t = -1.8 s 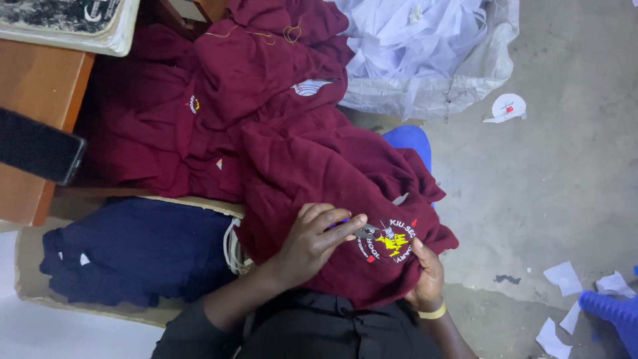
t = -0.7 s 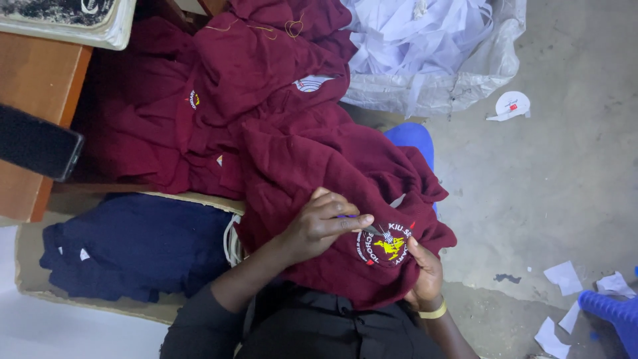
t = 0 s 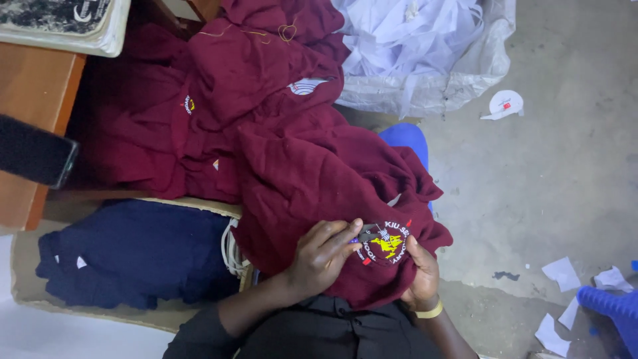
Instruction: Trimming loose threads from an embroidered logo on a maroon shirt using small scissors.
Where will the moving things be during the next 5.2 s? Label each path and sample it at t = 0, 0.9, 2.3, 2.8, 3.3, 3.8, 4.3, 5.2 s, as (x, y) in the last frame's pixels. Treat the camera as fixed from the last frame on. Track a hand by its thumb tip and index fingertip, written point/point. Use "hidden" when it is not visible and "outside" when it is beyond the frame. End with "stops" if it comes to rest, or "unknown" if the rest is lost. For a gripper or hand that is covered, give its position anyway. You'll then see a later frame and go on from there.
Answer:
small purple-handled thread scissors: (363, 236) (364, 235) (368, 241) (367, 240) (366, 239) (369, 236) (372, 237) (373, 247)
left hand: (359, 242)/(358, 223) (358, 241)/(359, 224) (361, 246)/(367, 229) (361, 247)/(366, 228) (360, 243)/(365, 230) (361, 240)/(367, 225) (364, 241)/(371, 225) (373, 256)/(372, 234)
right hand: (409, 237)/(386, 224) (413, 233)/(388, 220) (410, 244)/(393, 223) (409, 244)/(392, 225) (405, 244)/(386, 228) (408, 246)/(390, 226) (406, 245)/(384, 228) (403, 250)/(396, 225)

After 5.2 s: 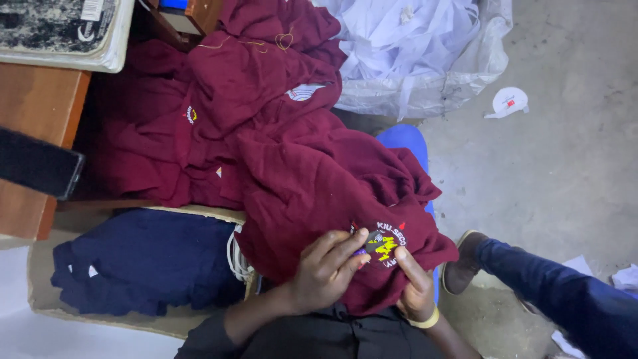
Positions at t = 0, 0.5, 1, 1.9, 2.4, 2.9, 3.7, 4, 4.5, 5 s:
small purple-handled thread scissors: (366, 246) (366, 243) (369, 241) (365, 239) (365, 235) (363, 234) (361, 242) stops
left hand: (367, 256)/(363, 234) (369, 252)/(362, 229) (368, 252)/(363, 231) (366, 248)/(362, 231) (366, 243)/(362, 228) (355, 235)/(366, 223) (351, 244)/(363, 229) stops
right hand: (399, 249)/(392, 225) (390, 248)/(388, 228) (397, 242)/(392, 222) (402, 244)/(386, 229) (407, 243)/(387, 226) (410, 229)/(388, 211) (405, 233)/(397, 217) (410, 230)/(401, 215) (392, 254)/(406, 231) (393, 255)/(407, 231)

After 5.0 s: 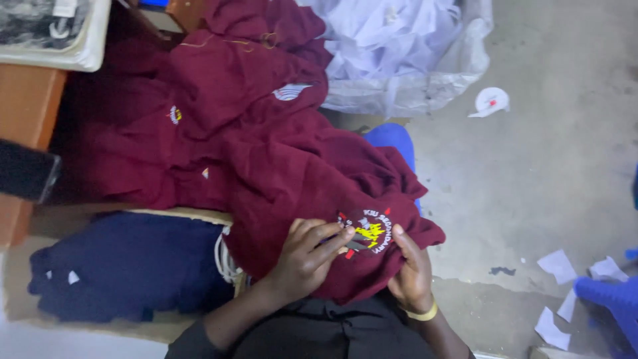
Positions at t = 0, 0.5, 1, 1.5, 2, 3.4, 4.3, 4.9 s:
small purple-handled thread scissors: (351, 242) (351, 238) (352, 239) (352, 252) (356, 263) (353, 257) stops
left hand: (342, 246)/(352, 233) (343, 242)/(351, 225) (346, 245)/(350, 228) (349, 257)/(352, 238) (354, 272)/(355, 253) (348, 267)/(351, 248) stops
right hand: (383, 253)/(396, 230) (399, 226)/(382, 211) (400, 227)/(386, 213) (387, 231)/(380, 207) (385, 228)/(386, 214) (386, 226)/(379, 212) (386, 237)/(381, 220) (386, 225)/(379, 212)

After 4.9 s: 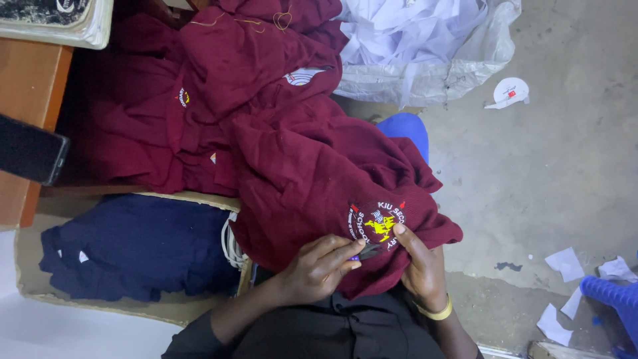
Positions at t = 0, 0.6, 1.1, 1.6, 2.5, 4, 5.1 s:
small purple-handled thread scissors: (364, 252) (362, 248) (344, 260) (350, 258) (350, 255) (339, 248) (340, 246)
left hand: (359, 262)/(361, 242) (356, 257)/(359, 239) (340, 268)/(339, 248) (345, 268)/(347, 253) (335, 268)/(348, 253) (333, 255)/(337, 240) (333, 250)/(341, 236)
right hand: (398, 221)/(391, 207) (401, 229)/(391, 207) (390, 255)/(387, 237) (396, 239)/(384, 226) (395, 230)/(371, 218) (408, 230)/(386, 215) (407, 233)/(390, 217)

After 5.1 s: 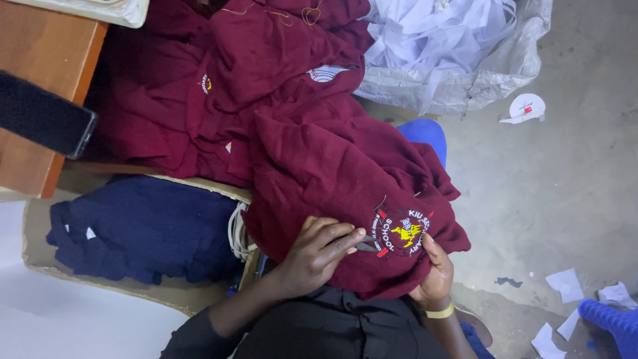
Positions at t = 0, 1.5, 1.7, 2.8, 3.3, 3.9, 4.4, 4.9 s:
small purple-handled thread scissors: (361, 243) (357, 226) (355, 226) (362, 224) stops
left hand: (353, 247)/(364, 233) (351, 226)/(362, 217) (345, 223)/(363, 220) (356, 223)/(366, 219) (356, 224)/(370, 219) (352, 222)/(370, 220) (352, 224)/(367, 219) (358, 230)/(369, 219)

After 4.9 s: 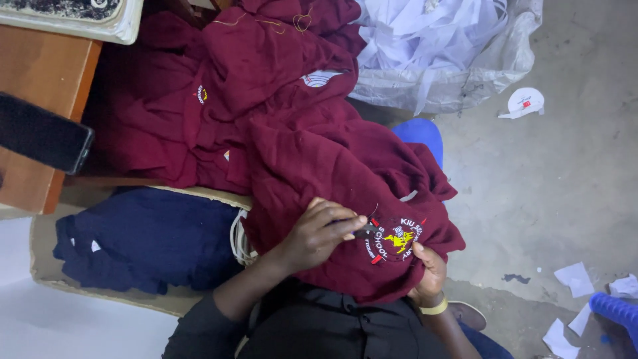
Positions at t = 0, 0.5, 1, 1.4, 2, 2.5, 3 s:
small purple-handled thread scissors: (361, 229) (360, 231) (372, 248) (351, 260) (354, 237) stops
left hand: (353, 232)/(363, 221) (355, 233)/(361, 225) (351, 235)/(373, 233) (369, 262)/(365, 264) (348, 247)/(357, 222) (355, 247)/(359, 223) (354, 247)/(356, 227)

